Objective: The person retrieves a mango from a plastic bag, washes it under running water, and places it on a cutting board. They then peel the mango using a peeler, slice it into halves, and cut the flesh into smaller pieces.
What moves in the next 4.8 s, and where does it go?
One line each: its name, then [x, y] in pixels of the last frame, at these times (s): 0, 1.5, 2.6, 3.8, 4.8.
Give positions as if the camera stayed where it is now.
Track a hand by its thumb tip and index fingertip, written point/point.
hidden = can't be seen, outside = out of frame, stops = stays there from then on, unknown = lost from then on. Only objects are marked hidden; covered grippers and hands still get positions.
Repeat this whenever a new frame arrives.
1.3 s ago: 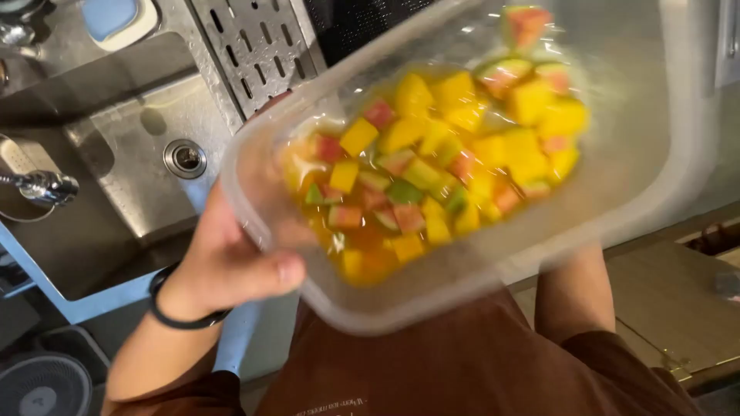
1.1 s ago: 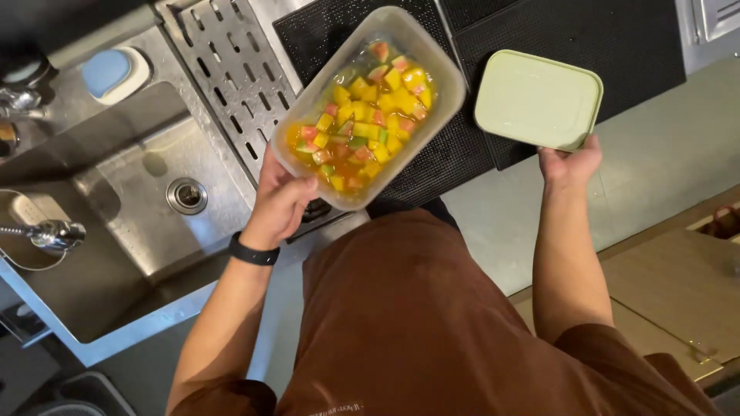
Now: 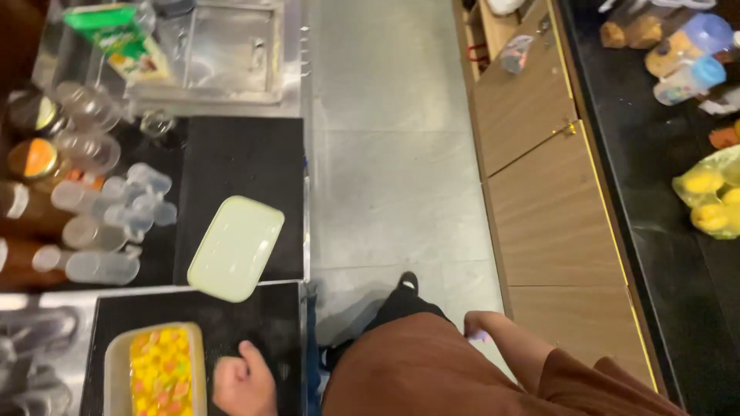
yellow-green plastic bag of mangoes: [710, 194] outside outside outside [733, 162]
yellow mango: hidden [720, 173] outside [739, 148] [726, 143]
left hand: [239, 343]/[241, 379] [567, 128]/[560, 119] outside [709, 138]/[711, 132] [708, 133]/[707, 129]
right hand: [468, 338]/[471, 337] outside/[738, 197] outside [691, 190]/[685, 206] [652, 165]/[668, 177]

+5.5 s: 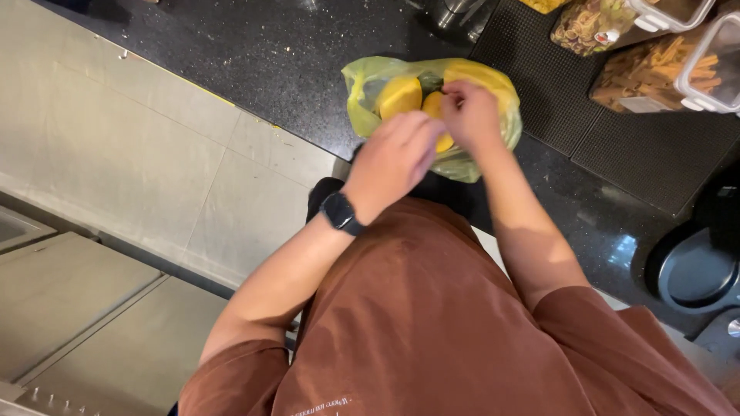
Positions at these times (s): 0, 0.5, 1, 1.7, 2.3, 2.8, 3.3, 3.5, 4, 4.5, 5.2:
yellow-green plastic bag of mangoes: [432, 113] [444, 110] [441, 99] [400, 189] hidden hidden hidden hidden hidden hidden hidden
yellow mango: [399, 98] [403, 90] [407, 102] [301, 328] outside outside outside outside outside outside outside
left hand: [426, 133]/[427, 124] [404, 112]/[403, 91] [406, 135]/[412, 69] [280, 348]/[277, 289] outside outside outside outside outside outside outside
right hand: [443, 94]/[444, 87] [450, 134]/[445, 122] [462, 93]/[463, 66] [349, 225]/[340, 216] outside outside outside outside outside outside outside

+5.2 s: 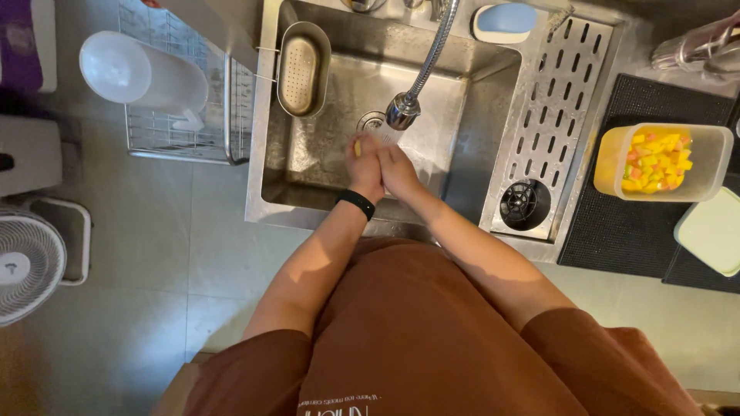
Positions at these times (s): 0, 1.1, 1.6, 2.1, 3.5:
yellow mango: [362, 150] [338, 186] [329, 184] [349, 193] [457, 184]
white cutting board: hidden outside outside outside [541, 192]
left hand: [365, 129]/[357, 130] [331, 161]/[340, 162] [321, 160]/[334, 164] [341, 171]/[358, 171] [469, 170]/[462, 168]
right hand: [375, 143]/[377, 145] outside unknown

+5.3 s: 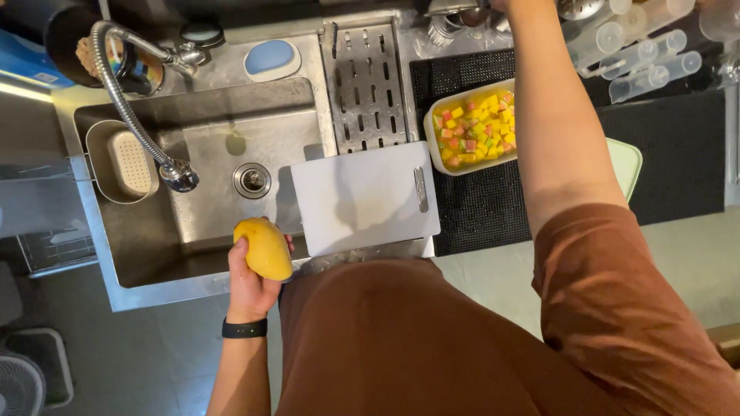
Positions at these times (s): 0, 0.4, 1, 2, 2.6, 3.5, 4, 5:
yellow mango: [264, 248] [255, 251] [175, 264] [135, 256] [163, 218] outside outside [5, 221]
peeler with pale green handle: hidden hidden [318, 244] [208, 230] [249, 215] [110, 195] stops
left hand: [240, 236]/[264, 220] [237, 235]/[265, 210] [227, 242]/[227, 197] [181, 216]/[207, 194] [176, 180]/[215, 174] outside/[52, 199] outside/[50, 192] [19, 202]/[78, 177]

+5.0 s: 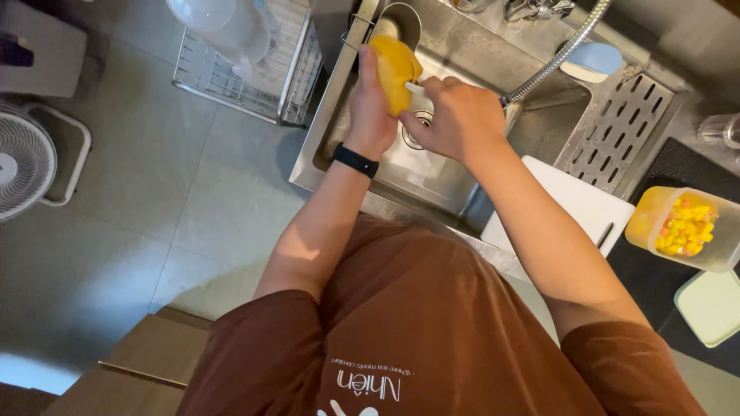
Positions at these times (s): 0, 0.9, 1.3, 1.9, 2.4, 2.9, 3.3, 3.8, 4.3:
yellow mango: [394, 73] [381, 86] [493, 214] [542, 204] [564, 197] [546, 198] stops
peeler with pale green handle: [416, 89] [462, 217] [537, 266] [570, 223] [594, 230] stops
strip of mango peel: hidden [365, 20] [375, 26] [375, 26] [379, 36] [383, 47] [388, 60] outside outside
left hand: [364, 50]/[390, 53] [376, 63]/[384, 63] [528, 190]/[521, 197] [587, 194]/[564, 189] [574, 197]/[558, 176] [442, 194]/[449, 184] [198, 341]/[211, 349] [242, 223]/[245, 237] [239, 115]/[237, 120]
right hand: [406, 113]/[434, 95] [454, 219]/[462, 206] [546, 281]/[557, 273] [584, 242]/[600, 237] [567, 222]/[595, 214] [462, 190]/[467, 185] [451, 65]/[470, 70] [476, 107]/[486, 110] [297, 120]/[302, 132]

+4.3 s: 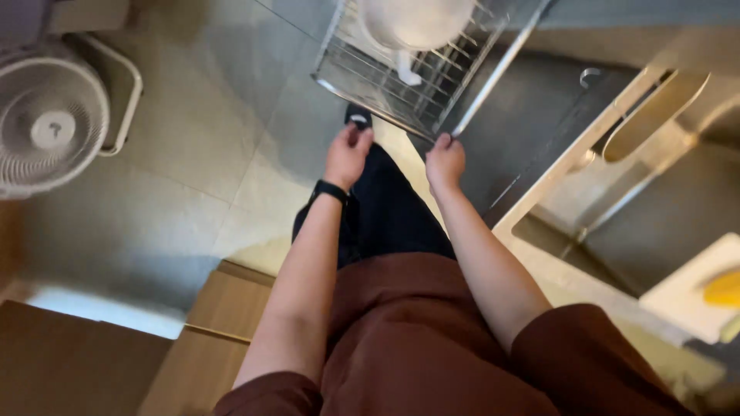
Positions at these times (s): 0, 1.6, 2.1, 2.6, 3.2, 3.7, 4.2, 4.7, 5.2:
yellow mango: [724, 289] [724, 289] [724, 289] [724, 289] [724, 289] [724, 289] [724, 289] [724, 289] outside
strip of mango peel: hidden [439, 71] [460, 65] [410, 112] [658, 224] [631, 91] stops
right hand: [440, 138]/[439, 149] [428, 52]/[419, 46] [428, 43]/[429, 39] [404, 112]/[403, 117] [630, 230]/[634, 238] [469, 316]/[466, 321] [519, 340]/[512, 341] outside outside/[738, 292]

